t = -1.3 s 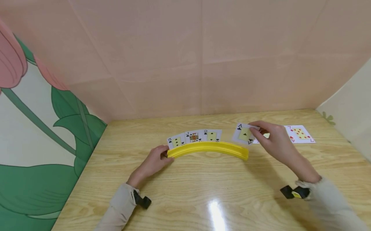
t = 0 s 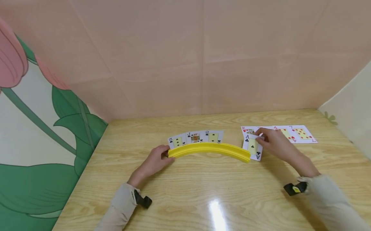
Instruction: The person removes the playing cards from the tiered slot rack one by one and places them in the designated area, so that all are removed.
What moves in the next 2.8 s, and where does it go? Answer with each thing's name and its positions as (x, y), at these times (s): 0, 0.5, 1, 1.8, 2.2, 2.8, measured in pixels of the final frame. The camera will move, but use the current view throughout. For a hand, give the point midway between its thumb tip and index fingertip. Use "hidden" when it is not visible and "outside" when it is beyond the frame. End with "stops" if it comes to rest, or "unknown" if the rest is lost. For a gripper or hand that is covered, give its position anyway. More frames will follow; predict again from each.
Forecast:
ace of clubs playing card: (253, 147) (258, 151) (256, 154) stops
right hand: (262, 138) (266, 143) (262, 145) (262, 146) (263, 146) (254, 136)

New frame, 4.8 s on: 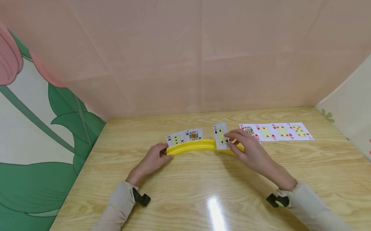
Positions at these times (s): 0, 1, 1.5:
two of spades playing card: (221, 137) (235, 142) (262, 145)
right hand: (233, 142) (248, 146) (275, 150)

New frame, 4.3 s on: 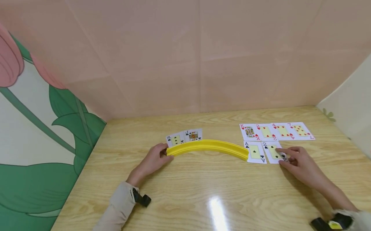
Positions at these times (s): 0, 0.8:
right hand: (286, 156) (282, 149)

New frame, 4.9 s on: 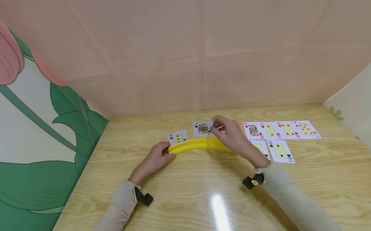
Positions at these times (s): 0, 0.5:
black jack playing card: (203, 129) (217, 135)
right hand: (217, 127) (233, 132)

